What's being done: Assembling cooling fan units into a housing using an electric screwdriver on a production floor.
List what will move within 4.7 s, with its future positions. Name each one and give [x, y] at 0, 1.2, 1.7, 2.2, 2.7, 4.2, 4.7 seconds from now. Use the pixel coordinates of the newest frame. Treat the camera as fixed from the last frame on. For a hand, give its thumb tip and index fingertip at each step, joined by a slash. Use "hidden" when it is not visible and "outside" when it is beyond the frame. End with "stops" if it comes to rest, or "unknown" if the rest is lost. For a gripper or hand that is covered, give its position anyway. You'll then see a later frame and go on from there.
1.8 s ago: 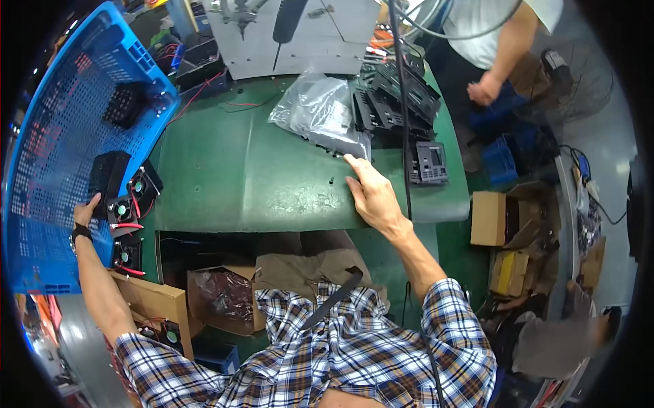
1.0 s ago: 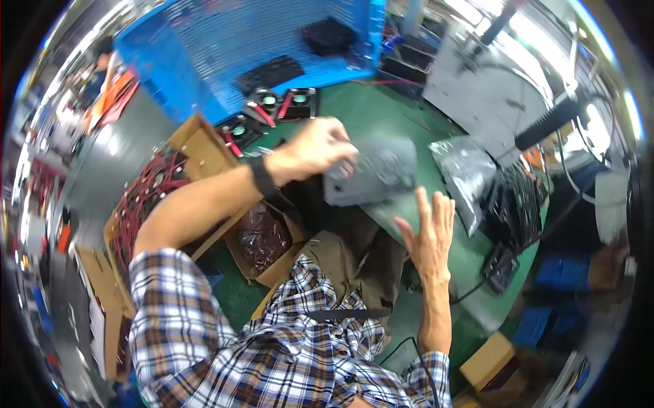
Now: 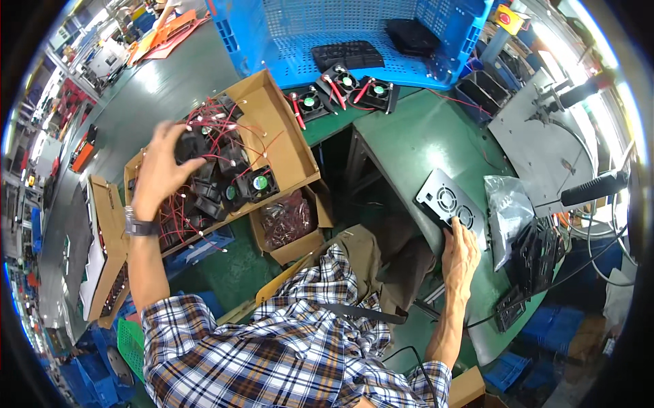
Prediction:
black metal panel with two fan grilles: [452, 207] [457, 208] [465, 200] [478, 200] [476, 204] [505, 215] [502, 214]
small black cooling fan with red wire: [190, 146] [427, 176] [438, 188] [438, 188] [438, 188] [438, 188] [463, 209]
small black cooling fan with red wire: [261, 183] [261, 183] [261, 183] [261, 183] [261, 183] [444, 196] [436, 191]
left hand: [196, 160]/[186, 124] [428, 132]/[413, 151] [430, 152]/[418, 132] [414, 199]/[431, 156] [252, 191]/[277, 164] [447, 210]/[459, 177] [430, 205]/[458, 189]
right hand: [449, 232]/[454, 218] [438, 234]/[444, 224] [460, 228]/[462, 228] [474, 231]/[474, 229] [468, 236]/[472, 231] [479, 242]/[484, 241] [477, 241]/[482, 241]

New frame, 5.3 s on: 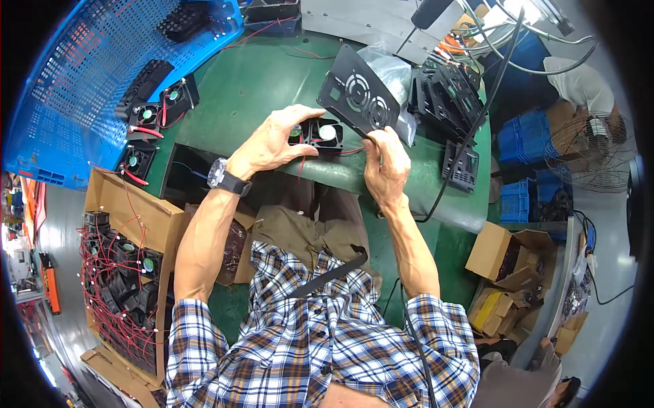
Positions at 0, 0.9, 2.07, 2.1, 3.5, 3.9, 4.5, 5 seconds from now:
black metal panel with two fan grilles: [361, 96] [317, 130] [322, 130] stops
black electric screwdriver: [431, 11] [431, 11] [475, 86] [475, 85] [556, 104] [531, 97] [515, 72] [491, 52]
left hand: [314, 155]/[322, 116] [294, 170]/[285, 97] [282, 152]/[271, 98] [281, 147]/[268, 97] [341, 146]/[343, 136] [339, 148]/[340, 137] [347, 160]/[351, 150] [326, 171]/[333, 102]
right hand: [363, 139]/[367, 135] [334, 164]/[333, 159] [463, 49]/[516, 57] [461, 49]/[518, 58] [563, 71]/[573, 70] [571, 61]/[556, 58] [560, 56]/[543, 54] [525, 31]/[545, 38]

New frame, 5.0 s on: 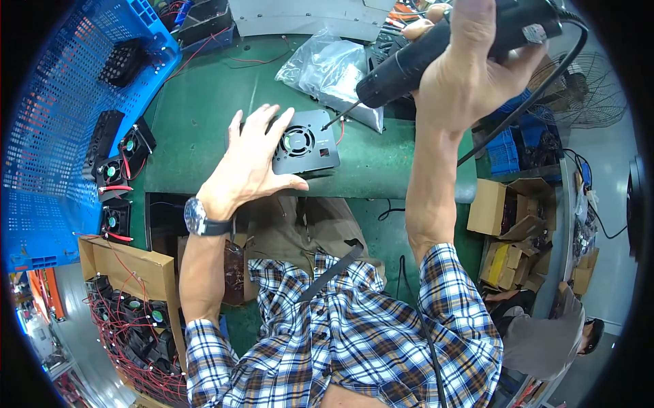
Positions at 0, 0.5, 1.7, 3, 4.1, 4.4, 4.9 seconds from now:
black metal panel with two fan grilles: [286, 143] [281, 145] [278, 144] [288, 136] [285, 135] [273, 120] [329, 154]
small black cooling fan with red wire: [297, 141] [294, 142] [291, 141] [299, 134] [299, 131] [282, 113] [346, 142]
black electric screwdriver: [455, 43] [408, 33] [337, 32] [487, 70] [454, 41] outside outside
left hand: [300, 180]/[288, 108] [292, 181]/[294, 116] [282, 176]/[291, 116] [303, 175]/[309, 99] [291, 175]/[290, 101] [274, 164]/[266, 86] [336, 208]/[323, 105]
right hand: outside outside [276, 3]/outside [494, 33]/[533, 36] outside [403, 91]/[433, 61] [360, 152]/[338, 123]

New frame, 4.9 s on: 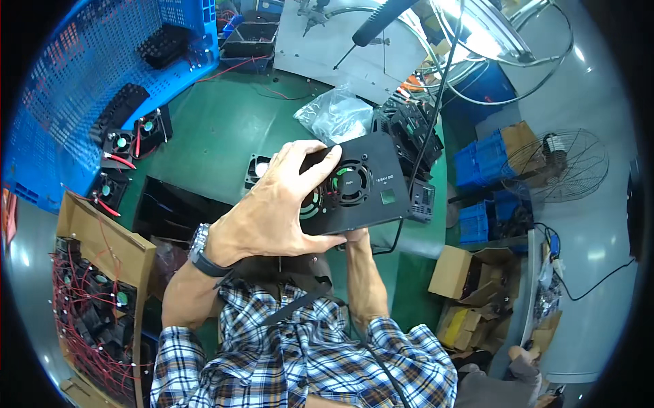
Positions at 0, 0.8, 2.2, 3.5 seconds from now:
black metal panel with two fan grilles: [333, 190] [351, 211] [305, 175] [302, 174]
small black cooling fan with red wire: [348, 184] [372, 207] [319, 174] [316, 173]
black electric screwdriver: [383, 20] [383, 20] [429, 66] [451, 111]
left hand: [328, 235]/[341, 149] [357, 258]/[363, 176] [314, 208]/[312, 150] [298, 208]/[312, 153]
right hand: [353, 196]/[339, 168] [345, 138]/[337, 124] [415, 34]/[454, 29] [429, 72]/[457, 74]

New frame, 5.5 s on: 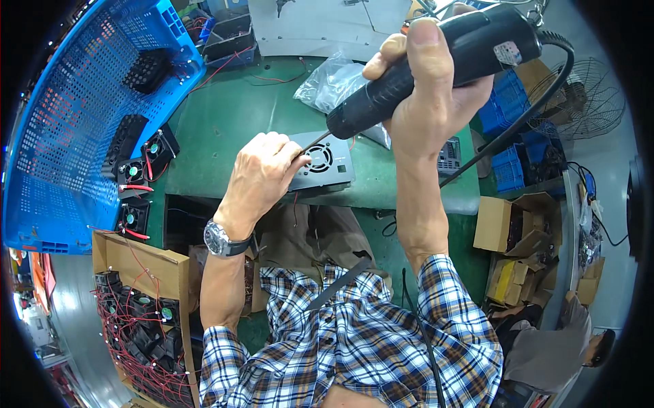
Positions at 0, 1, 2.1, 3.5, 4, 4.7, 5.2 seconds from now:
black metal panel with two fan grilles: [305, 160] [298, 160] [290, 164] [287, 164] [290, 165] [290, 162] [278, 165]
small black cooling fan with red wire: [318, 157] [313, 158] [307, 160] [304, 158] [306, 159] [307, 159] [295, 157]
small black cooling fan with red wire: hidden [280, 161] [275, 166] [273, 166] [277, 167] [275, 165] [263, 170]
black electric screwdriver: [434, 69] [402, 63] [356, 79] [307, 62] [293, 48] [249, 45] outside
left hand: [306, 162]/[292, 156] [279, 197]/[273, 136] [276, 204]/[273, 149] [274, 206]/[255, 139] [276, 206]/[260, 139] [273, 203]/[255, 140] [272, 210]/[239, 147]
right hand: [431, 29]/[423, 28] [387, 21]/[410, 21] [333, 55]/[377, 10] [272, 39]/outside [241, 44]/outside [197, 36]/outside [320, 205]/[301, 178]

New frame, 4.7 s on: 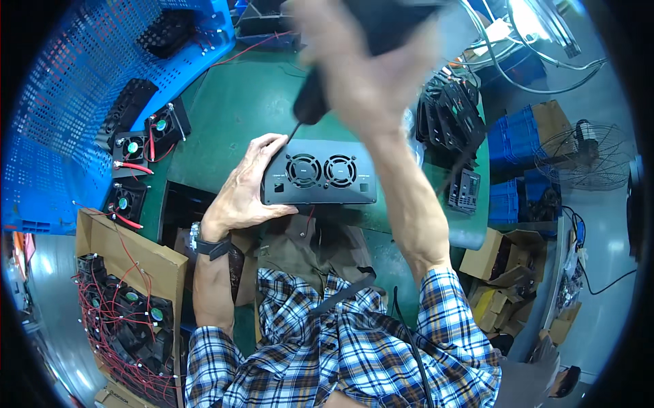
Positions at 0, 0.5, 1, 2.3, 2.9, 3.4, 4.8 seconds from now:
black metal panel with two fan grilles: [321, 171] [309, 178] [319, 196] [331, 227] [329, 218] [326, 208] [330, 166]
small black cooling fan with red wire: [340, 171] [332, 173] [346, 191] [365, 218] [359, 212] [354, 199] [346, 160]
small black cooling fan with red wire: [304, 170] [291, 180] [298, 202] [308, 232] [304, 221] [306, 210] [311, 170]
black electric screwdriver: [363, 41] [484, 18] [484, 18] [484, 18] [484, 18] [484, 18] [474, 112]
left hand: [293, 211]/[286, 138] [294, 222]/[272, 146] [260, 233]/[264, 184] [304, 254]/[283, 222] [295, 233]/[285, 222] [299, 225]/[288, 214] [311, 201]/[285, 151]
right hand: outside [345, 225]/[335, 195] [359, 236]/[364, 223] [367, 271]/[360, 263] [359, 271]/[352, 254] [359, 255]/[350, 239] [438, 78]/[480, 84]

